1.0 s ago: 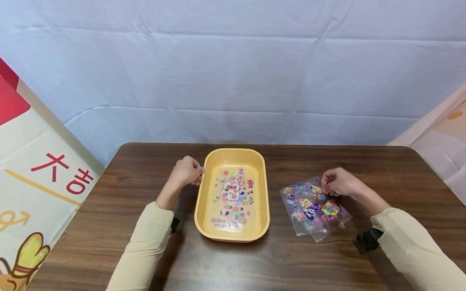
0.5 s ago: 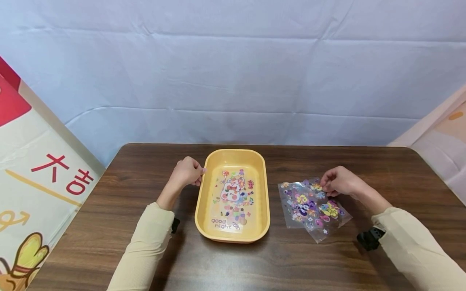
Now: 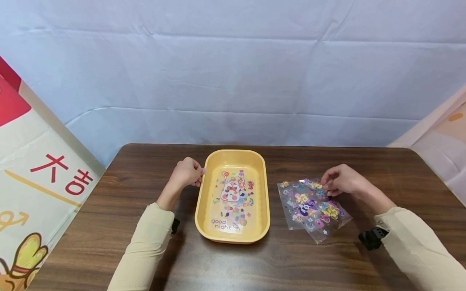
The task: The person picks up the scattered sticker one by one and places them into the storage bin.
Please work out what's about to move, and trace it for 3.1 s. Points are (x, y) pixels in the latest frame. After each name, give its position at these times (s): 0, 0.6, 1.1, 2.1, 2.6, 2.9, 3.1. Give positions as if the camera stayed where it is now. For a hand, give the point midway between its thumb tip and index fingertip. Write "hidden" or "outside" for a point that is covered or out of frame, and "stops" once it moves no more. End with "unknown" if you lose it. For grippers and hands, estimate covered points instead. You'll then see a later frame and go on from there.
clear sticker sheet with purple and yellow characters: (304, 205) (304, 200) (304, 197) (303, 191) (304, 188) (304, 185) (304, 183)
right hand: (328, 186) (330, 183) (330, 180) (331, 176) (333, 172) (334, 169) (334, 167)

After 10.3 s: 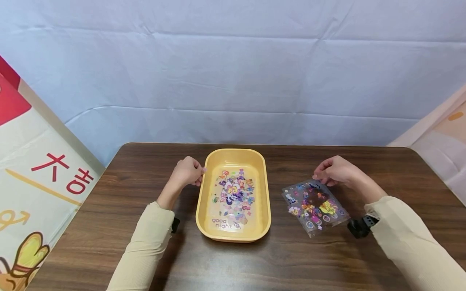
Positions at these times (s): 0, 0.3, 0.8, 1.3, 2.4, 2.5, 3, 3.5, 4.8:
right hand: (318, 176) (324, 180) (327, 189) (329, 190) stops

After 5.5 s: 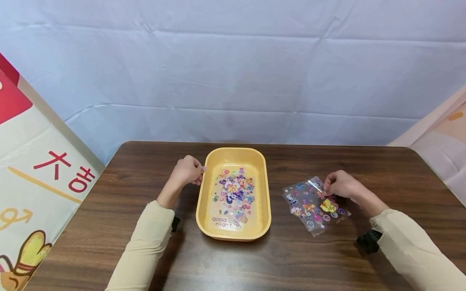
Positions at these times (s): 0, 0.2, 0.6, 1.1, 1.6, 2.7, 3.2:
clear sticker sheet with yellow and pink characters: (317, 209) (315, 208) (311, 205) (309, 201) (310, 199) (311, 191) (310, 189)
clear sticker sheet with a row of round badges: (316, 205) (314, 203) (311, 200) (309, 195) stops

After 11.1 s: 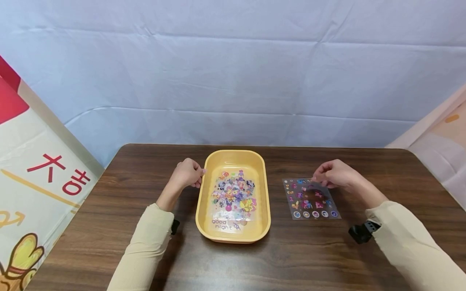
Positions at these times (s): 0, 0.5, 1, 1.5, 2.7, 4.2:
right hand: (318, 179) (327, 184) (330, 189) (331, 191) stops

